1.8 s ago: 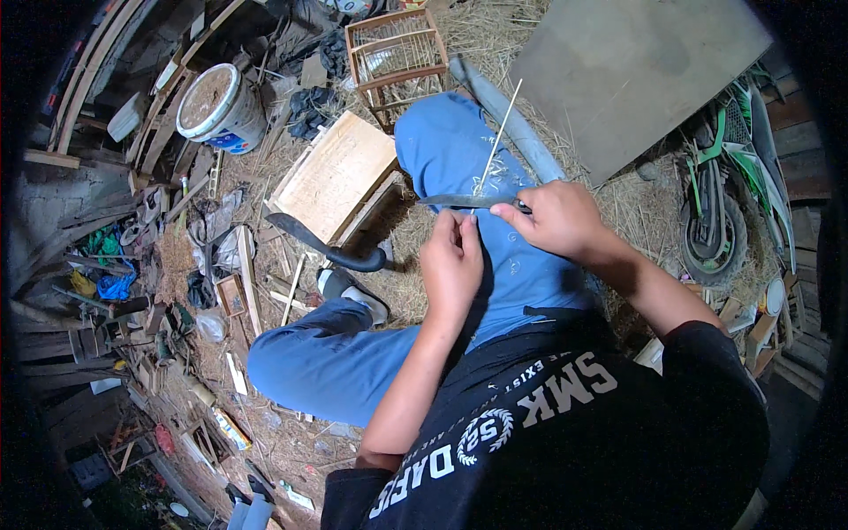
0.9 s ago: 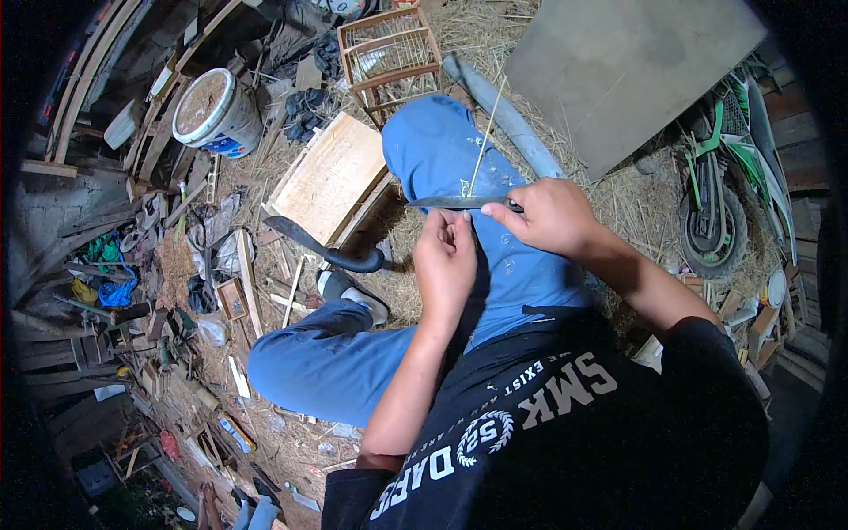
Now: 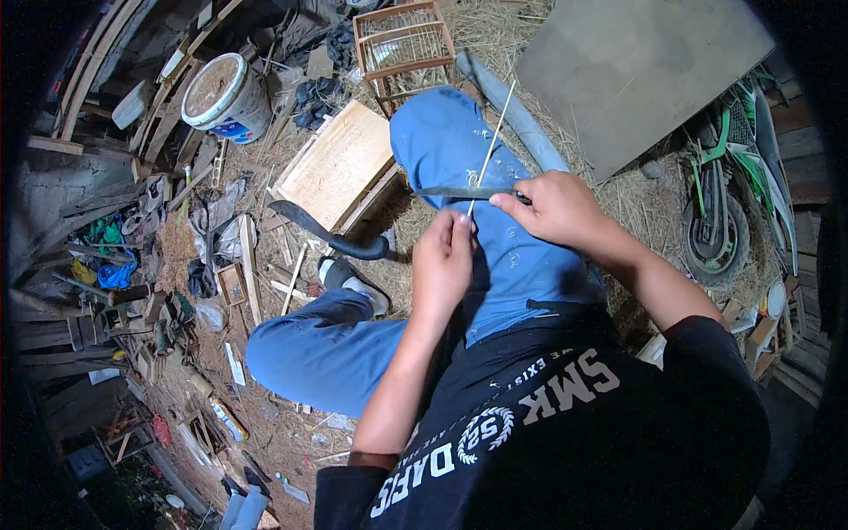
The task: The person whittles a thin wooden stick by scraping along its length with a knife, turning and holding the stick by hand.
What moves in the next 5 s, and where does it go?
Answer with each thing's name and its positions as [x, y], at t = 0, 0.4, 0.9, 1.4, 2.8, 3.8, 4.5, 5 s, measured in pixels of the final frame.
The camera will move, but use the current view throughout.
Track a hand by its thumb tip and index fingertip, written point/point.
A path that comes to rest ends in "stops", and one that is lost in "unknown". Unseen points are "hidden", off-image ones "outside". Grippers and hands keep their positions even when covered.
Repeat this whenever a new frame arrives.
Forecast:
thin wooden stick: [490, 148] [484, 170] [488, 176] [490, 142] [481, 208] [481, 209] [476, 220] [488, 157]
left hand: [462, 214]/[466, 231] [453, 242]/[459, 255] [461, 249]/[468, 264] [471, 212]/[481, 228] [454, 280]/[463, 297] [452, 284]/[460, 302] [448, 290]/[455, 307] [465, 226]/[473, 244]

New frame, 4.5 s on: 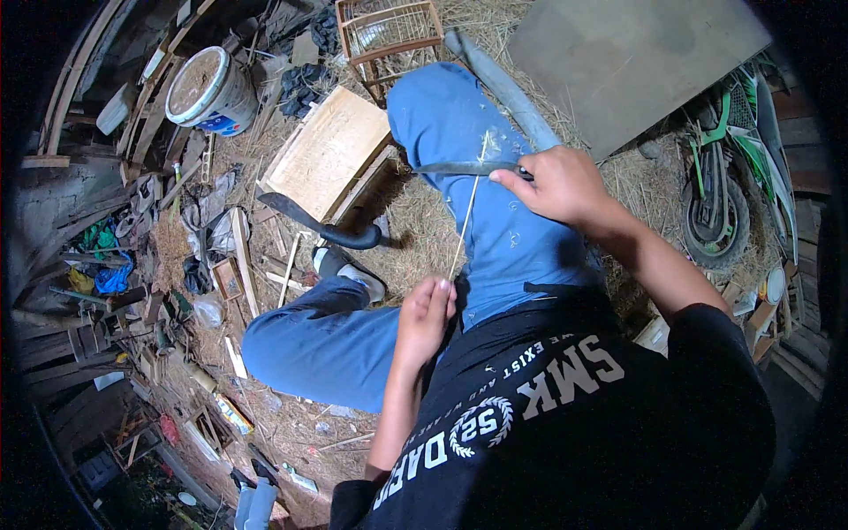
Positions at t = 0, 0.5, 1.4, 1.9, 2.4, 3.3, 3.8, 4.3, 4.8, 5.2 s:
thin wooden stick: [470, 207] [481, 141] [485, 165] [461, 226] [479, 177] [457, 218] [504, 129] [458, 223] [488, 136] [487, 134]
small knife with black handle: [474, 168] [466, 180] [474, 178] [480, 160] [485, 167] [496, 151] [475, 176] [489, 152] [471, 175] [468, 181]
left hand: [443, 280]/[451, 296] [458, 214]/[467, 232] [452, 246]/[457, 260] [429, 298]/[428, 308] [445, 255]/[446, 266] [426, 297]/[426, 305] [472, 202]/[469, 213] [422, 297]/[417, 307] [462, 215]/[459, 224] [467, 211]/[465, 220]
right hand: [497, 179]/[536, 185] [491, 187]/[533, 190] [497, 185]/[532, 193] [501, 169]/[538, 182] [505, 176]/[537, 187] [513, 165]/[540, 184] [497, 186]/[537, 190] [509, 167]/[546, 184] [495, 184]/[530, 192] [491, 189]/[533, 191]

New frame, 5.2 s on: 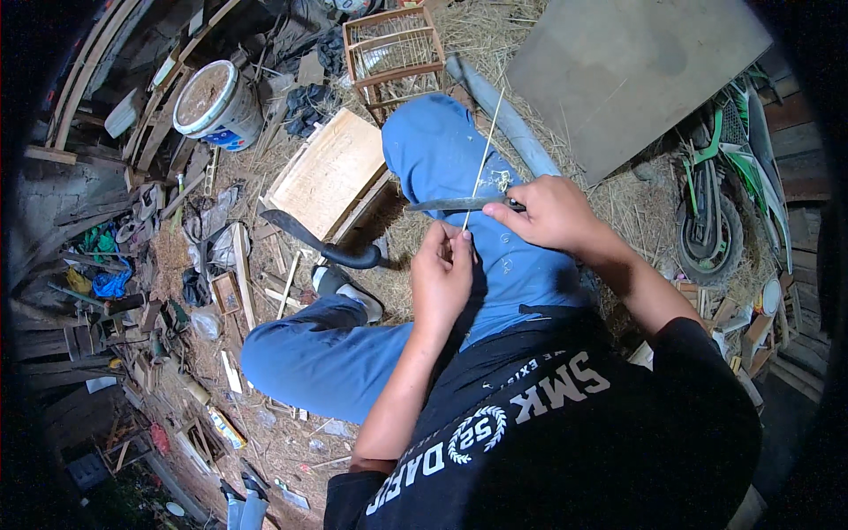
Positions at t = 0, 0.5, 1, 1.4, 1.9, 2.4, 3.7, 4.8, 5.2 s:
thin wooden stick: [484, 159] [487, 149] [473, 194] [453, 252] [475, 174] [455, 239] [478, 177] [489, 181] [481, 205]
small knife with black handle: [465, 204] [467, 205] [468, 200] [477, 185] [465, 203] [476, 191] [469, 207] [473, 202] [478, 190]
left hand: [464, 234]/[462, 242] [471, 221]/[469, 235] [453, 269]/[451, 280] [429, 326]/[427, 337] [456, 247]/[454, 258] [432, 312]/[430, 323] [456, 252]/[457, 265] [457, 256]/[452, 267] [454, 273]/[450, 285]

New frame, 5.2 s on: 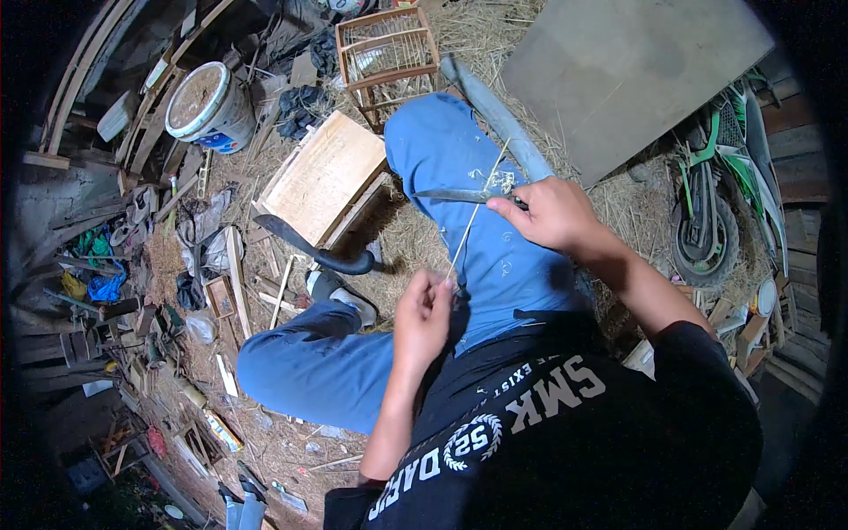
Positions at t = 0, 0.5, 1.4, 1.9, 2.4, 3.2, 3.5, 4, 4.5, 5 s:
thin wooden stick: [474, 212] [454, 222] [451, 246] [478, 184] [438, 258] [454, 261] [463, 228] [474, 166] [463, 242] [460, 217]
small knife with black handle: [472, 197] [473, 206] [477, 195] [462, 213] [476, 192] [471, 192] [472, 196] [459, 211] [472, 191] [469, 202]
left hand: [448, 281]/[444, 293] [431, 298]/[428, 310] [427, 321]/[425, 334] [455, 260]/[455, 274] [413, 332]/[411, 343] [425, 334]/[428, 344] [433, 303]/[438, 313] [453, 243]/[460, 259] [432, 319]/[438, 330] [430, 293]/[434, 308]
right hand: [492, 207]/[531, 218] [492, 213]/[526, 226] [495, 204]/[529, 221] [485, 222]/[526, 226] [495, 203]/[531, 219] [489, 206]/[528, 215] [490, 205]/[525, 223] [482, 222]/[524, 224] [491, 203]/[529, 216] [488, 212]/[523, 227]

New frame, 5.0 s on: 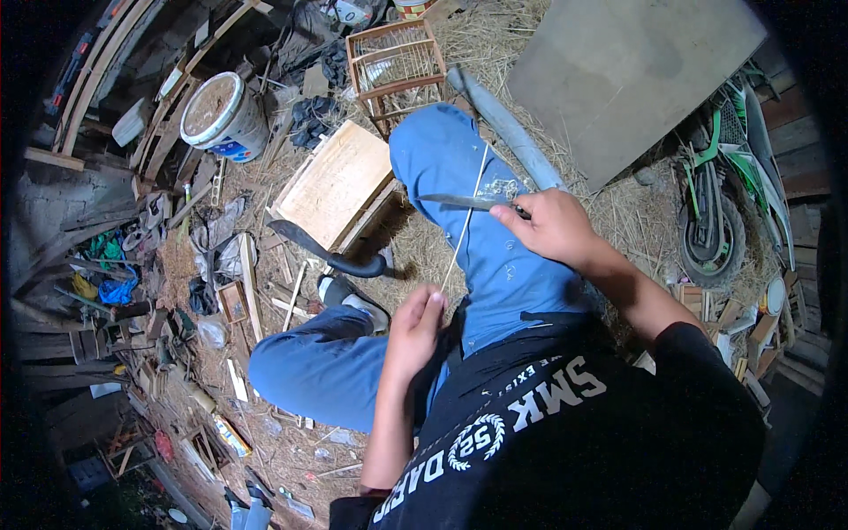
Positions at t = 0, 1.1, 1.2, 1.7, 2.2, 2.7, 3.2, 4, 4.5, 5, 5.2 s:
thin wooden stick: [468, 219] [460, 226] [475, 192] [468, 232] [483, 181] [473, 210] [484, 173] [439, 255] [483, 170] [463, 236] [483, 185]
small knife with black handle: [476, 204] [480, 203] [473, 208] [481, 196] [474, 210] [472, 216] [469, 213] [487, 190] [470, 207] [492, 189] [476, 202]
left hand: [439, 292]/[444, 307] [432, 302]/[434, 312] [449, 269]/[451, 281] [437, 305]/[439, 310] [457, 255]/[457, 262] [444, 287]/[446, 287] [461, 252]/[462, 255] [409, 329]/[410, 333] [455, 243]/[455, 248] [429, 306]/[429, 311] [451, 258]/[449, 263]
right hand: [494, 212]/[529, 227] [499, 209]/[533, 224] [494, 216]/[531, 225] [499, 208]/[537, 218] [495, 216]/[532, 224] [494, 221]/[534, 223] [493, 222]/[530, 221] [504, 202]/[536, 215] [493, 216]/[531, 220] [509, 201]/[541, 217] [499, 210]/[534, 219]

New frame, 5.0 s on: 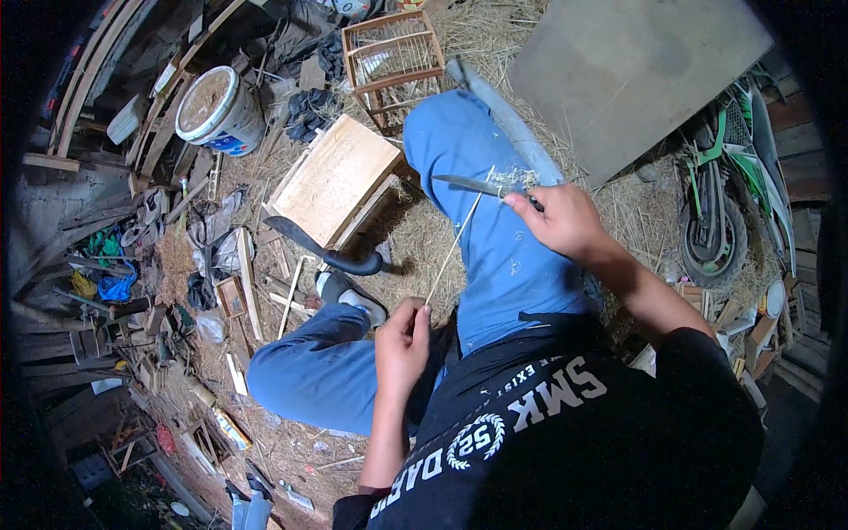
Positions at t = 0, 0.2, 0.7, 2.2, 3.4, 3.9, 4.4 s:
thin wooden stick: [458, 237] [479, 186] [462, 230] [485, 172] [483, 179] [454, 245] [464, 208]
small knife with black handle: [489, 189] [472, 203] [482, 191] [469, 211] [469, 210] [480, 210] [478, 202]
left hand: [424, 309]/[424, 313] [446, 261]/[444, 266] [428, 303]/[427, 303] [454, 245]/[451, 252] [454, 254]/[449, 263] [421, 318]/[416, 327] [430, 281]/[424, 291]
right hand: [506, 202]/[539, 218] [496, 212]/[532, 221] [501, 205]/[539, 215] [490, 218]/[527, 224] [491, 224]/[528, 223] [500, 222]/[535, 222] [501, 213]/[533, 221]

